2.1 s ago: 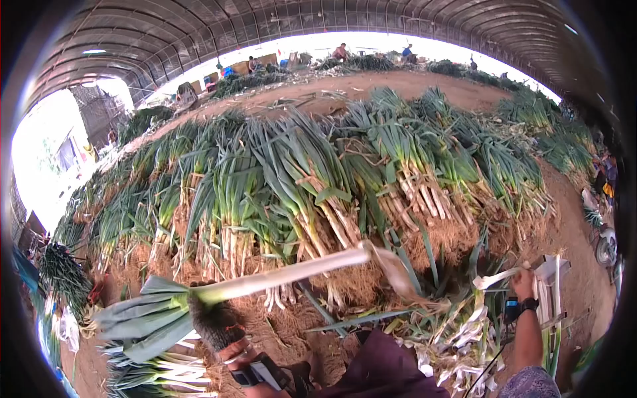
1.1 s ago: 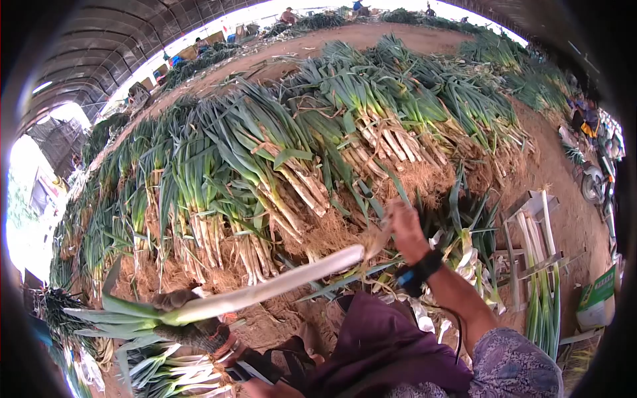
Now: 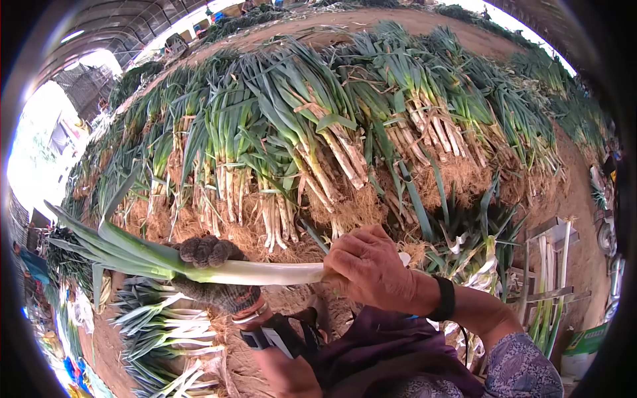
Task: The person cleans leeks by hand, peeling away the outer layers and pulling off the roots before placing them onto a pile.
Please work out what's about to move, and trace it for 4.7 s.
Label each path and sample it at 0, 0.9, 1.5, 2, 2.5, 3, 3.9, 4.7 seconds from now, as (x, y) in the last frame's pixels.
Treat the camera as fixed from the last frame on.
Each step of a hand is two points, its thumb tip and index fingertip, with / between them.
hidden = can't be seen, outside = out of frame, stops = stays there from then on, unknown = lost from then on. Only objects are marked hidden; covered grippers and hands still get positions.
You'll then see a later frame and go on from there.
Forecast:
leek with long white stalk: (231, 272) (237, 288) (240, 300) (267, 254) (268, 261) (261, 258) (268, 258) (250, 254)
left hand: (174, 284)/(180, 260) (165, 301)/(163, 275) (167, 308)/(166, 275) (201, 236)/(222, 226) (188, 252)/(195, 231) (190, 251)/(195, 236) (203, 236)/(213, 239) (199, 238)/(209, 243)
right hand: (331, 278)/(332, 265) (489, 205)/(486, 211) (383, 308)/(373, 286) (388, 263)/(396, 237) (460, 194)/(450, 210) (436, 269)/(431, 258) (394, 262)/(397, 259) (430, 246)/(407, 250)

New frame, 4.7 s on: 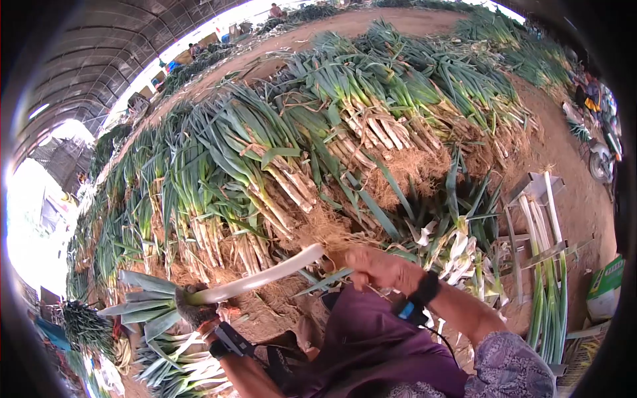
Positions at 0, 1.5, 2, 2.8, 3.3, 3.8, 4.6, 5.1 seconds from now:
leek with long white stalk: (219, 294) (220, 292) (223, 294) (207, 297) (178, 322) hidden hidden hidden
left hand: (175, 288)/(184, 291) (177, 291)/(184, 291) (176, 282)/(181, 279) (173, 294)/(177, 292) (149, 320)/(151, 315) (177, 303)/(166, 293) (196, 267)/(199, 260) (196, 261)/(200, 255)
right hand: (349, 259)/(336, 265) (405, 273)/(402, 248) (433, 297)/(416, 269) (462, 282)/(455, 259) (300, 302)/(299, 291) (246, 327)/(243, 320) (284, 217)/(286, 211) (286, 229)/(288, 217)

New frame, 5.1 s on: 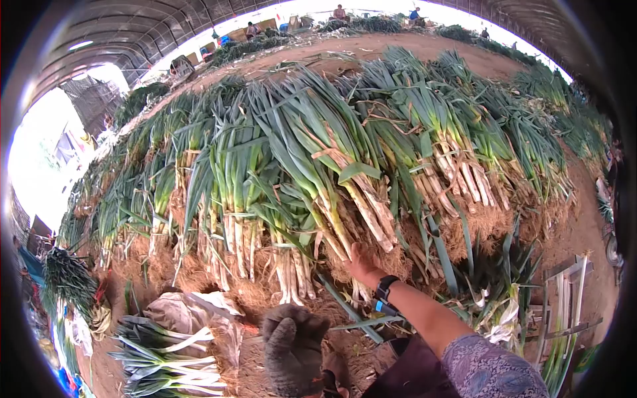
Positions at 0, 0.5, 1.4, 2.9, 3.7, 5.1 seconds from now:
thick leek with broad green leaves: (348, 181) (347, 181) (395, 193) (363, 294) (355, 319) (284, 377)
left hand: (285, 325)/(288, 313) (298, 331)/(302, 316) (385, 307)/(386, 295) (425, 333)/(422, 317) (403, 364)/(385, 335) outside
right hand: (347, 259)/(353, 247) (379, 232)/(388, 225) (466, 305)/(455, 284) (417, 364)/(422, 353) (431, 369)/(420, 337) (439, 391)/(435, 360)

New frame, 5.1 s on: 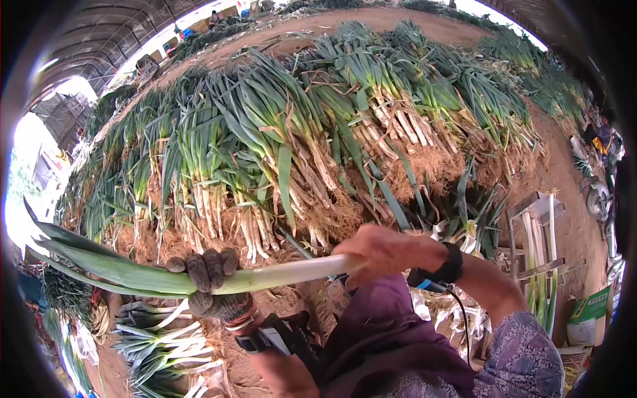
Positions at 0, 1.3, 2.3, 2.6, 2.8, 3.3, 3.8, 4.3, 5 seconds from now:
thick leek with broad green leaves: (224, 282) (218, 259) (219, 264) (232, 245) (249, 238) (237, 245) (248, 254) (266, 249) (250, 251)
left hand: (205, 299)/(176, 262) (203, 256)/(208, 218) (201, 253)/(195, 237) (225, 255)/(214, 220) (258, 256)/(233, 212) (244, 245)/(225, 221) (218, 246)/(217, 233) (229, 241)/(229, 232) (209, 235)/(215, 233)
right hand: (353, 287)/(348, 259) (239, 277)/(232, 259) (472, 262)/(472, 253) (440, 208)/(446, 189) (312, 249)/(307, 223) (297, 252)/(299, 244) (450, 194)/(446, 206) (489, 200)/(489, 202) (402, 259)/(396, 247)

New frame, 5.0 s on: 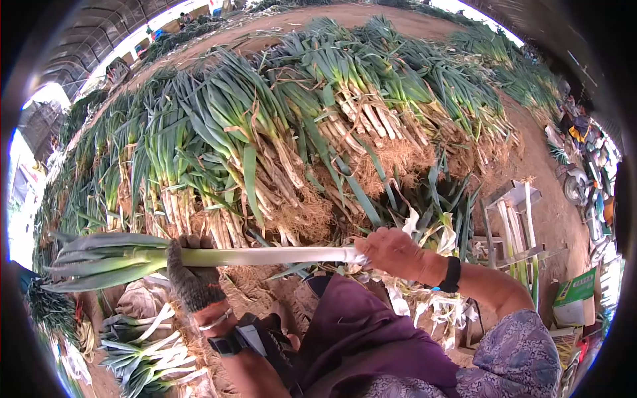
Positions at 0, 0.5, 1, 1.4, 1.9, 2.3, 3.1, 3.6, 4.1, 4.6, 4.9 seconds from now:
thick leek with broad green leaves: (214, 258) (238, 275) (262, 262) (213, 249) (207, 266) (216, 267) (232, 274) (204, 259) (209, 252) (208, 261) (200, 277)
left hand: (172, 243)/(178, 241) (177, 244)/(180, 252) (208, 230)/(209, 236) (162, 251)/(169, 259) (150, 268)/(155, 274) (155, 260)/(159, 268) (165, 251)/(170, 261) (152, 265)/(157, 271) (151, 265)/(157, 273) (148, 264)/(154, 272) (131, 282)/(137, 290)
right hand: (373, 256)/(365, 244) (380, 300)/(369, 288) (468, 317)/(457, 311) (464, 271)/(461, 255) (373, 230)/(369, 201) (368, 253)/(380, 242) (366, 302)/(364, 293) (500, 273)/(496, 269) (376, 239)/(377, 219) (338, 245)/(328, 242) (456, 264)/(451, 258)

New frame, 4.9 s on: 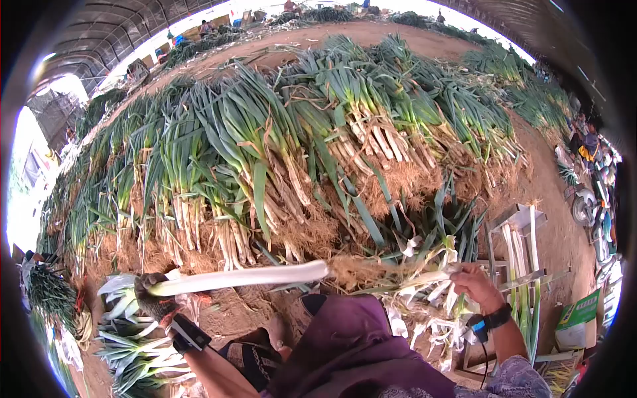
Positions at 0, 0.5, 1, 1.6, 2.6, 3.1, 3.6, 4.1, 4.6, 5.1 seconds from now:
thick leek with broad green leaves: (204, 283) (217, 270) (194, 267) (185, 305) hidden hidden hidden hidden hidden hidden
slender leek with green leaves: hidden hidden hidden hidden hidden (281, 151) (283, 149) (329, 237) (286, 235) (260, 244)
left hand: (137, 279)/(143, 287) (153, 272)/(157, 280) (146, 276)/(150, 281) (128, 316)/(114, 293) (144, 288)/(133, 279) (167, 260)/(174, 248) (210, 235)/(215, 225) (318, 225)/(315, 217) (279, 236)/(277, 228) (263, 244)/(258, 231)
right hand: (452, 287)/(447, 281) (382, 278)/(387, 241) (553, 281)/(545, 271) (382, 282)/(380, 265) (243, 305)/(244, 301) (300, 203)/(310, 191) (331, 220)/(331, 217) (447, 306)/(450, 298) (330, 251)/(332, 230) (325, 253)/(333, 238)

